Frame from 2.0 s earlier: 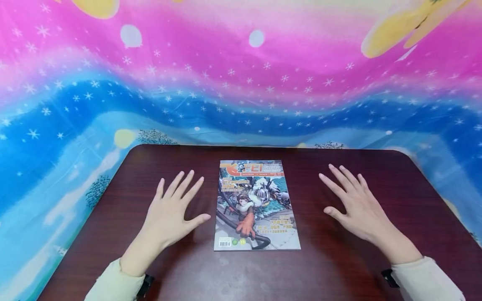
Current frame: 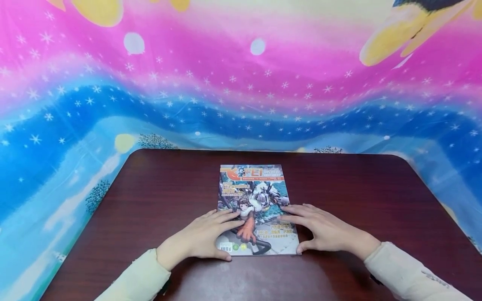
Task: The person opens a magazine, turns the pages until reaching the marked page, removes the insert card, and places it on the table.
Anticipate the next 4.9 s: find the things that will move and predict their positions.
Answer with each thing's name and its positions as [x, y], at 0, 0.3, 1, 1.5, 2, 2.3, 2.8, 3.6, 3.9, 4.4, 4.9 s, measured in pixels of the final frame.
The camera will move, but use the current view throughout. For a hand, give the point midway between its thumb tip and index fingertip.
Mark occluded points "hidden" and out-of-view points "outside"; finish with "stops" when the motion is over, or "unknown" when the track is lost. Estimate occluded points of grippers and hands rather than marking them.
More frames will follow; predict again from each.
illustrated magazine: [255, 208] [255, 209] [255, 208] [255, 208] [255, 208] [256, 207] [255, 207] [248, 207] [241, 206] [227, 207] [219, 207]
left hand: [240, 241] [239, 242] [243, 245] [258, 238] [273, 229] [279, 221] [273, 216] [213, 196] [188, 195] [151, 207] [139, 226]
right hand: [289, 236] [289, 237] [288, 235] [286, 227] [283, 219] [281, 216] [281, 210] [291, 216] [296, 220] [298, 225] [296, 230]

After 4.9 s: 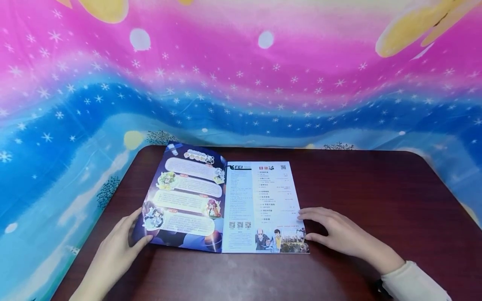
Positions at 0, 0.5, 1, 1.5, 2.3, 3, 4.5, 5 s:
left hand: [148, 223] [149, 233] [157, 237] [160, 239] [166, 234] [230, 215] [238, 195] [205, 198]
right hand: [304, 229] [303, 236] [302, 238] [301, 234] [291, 216] [270, 201] [262, 187] [276, 193]

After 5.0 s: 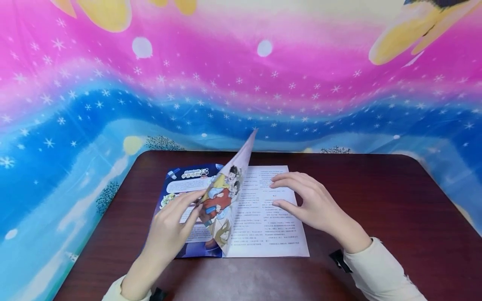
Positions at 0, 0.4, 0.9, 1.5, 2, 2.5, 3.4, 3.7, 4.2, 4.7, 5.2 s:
left hand: [206, 201] [178, 208] [163, 216] [163, 230] [161, 236] [165, 236] [167, 236] [167, 237] [168, 233] [185, 216] [227, 215]
right hand: [275, 196] [281, 205] [292, 216] [300, 234] [302, 239] [302, 240] [298, 234] [296, 228] [290, 217] [281, 210] [264, 204]

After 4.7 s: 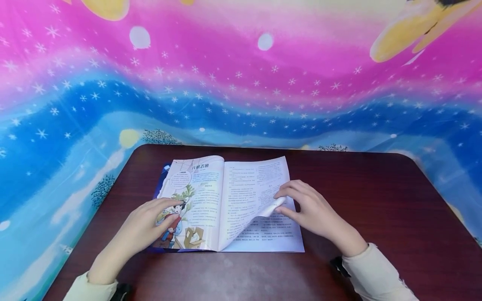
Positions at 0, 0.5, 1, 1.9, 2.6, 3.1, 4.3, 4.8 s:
left hand: [182, 211] [224, 211] [247, 205] [220, 196] [181, 201] [165, 211] [159, 234] [165, 234]
right hand: [278, 206] [262, 200] [251, 197] [258, 191] [281, 210] [291, 224] [298, 236] [296, 235]

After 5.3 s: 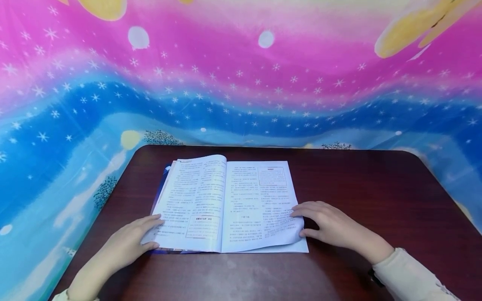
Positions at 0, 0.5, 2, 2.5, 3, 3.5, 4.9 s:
left hand: [163, 236] [163, 235] [201, 222] [236, 213] [249, 210] [245, 207] [182, 209]
right hand: [298, 227] [295, 216] [271, 198] [263, 195] [256, 192] [255, 192] [289, 207]

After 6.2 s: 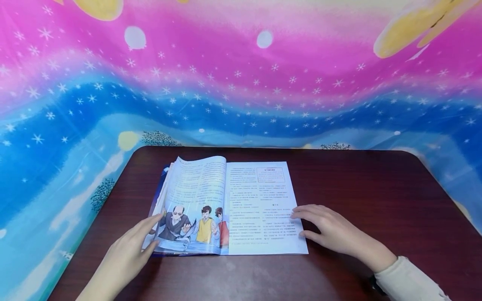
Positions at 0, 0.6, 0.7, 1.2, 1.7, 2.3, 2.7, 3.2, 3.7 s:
left hand: [162, 229] [156, 236] [156, 235] [169, 233] [169, 234] [168, 234] [168, 235] [175, 227] [204, 209]

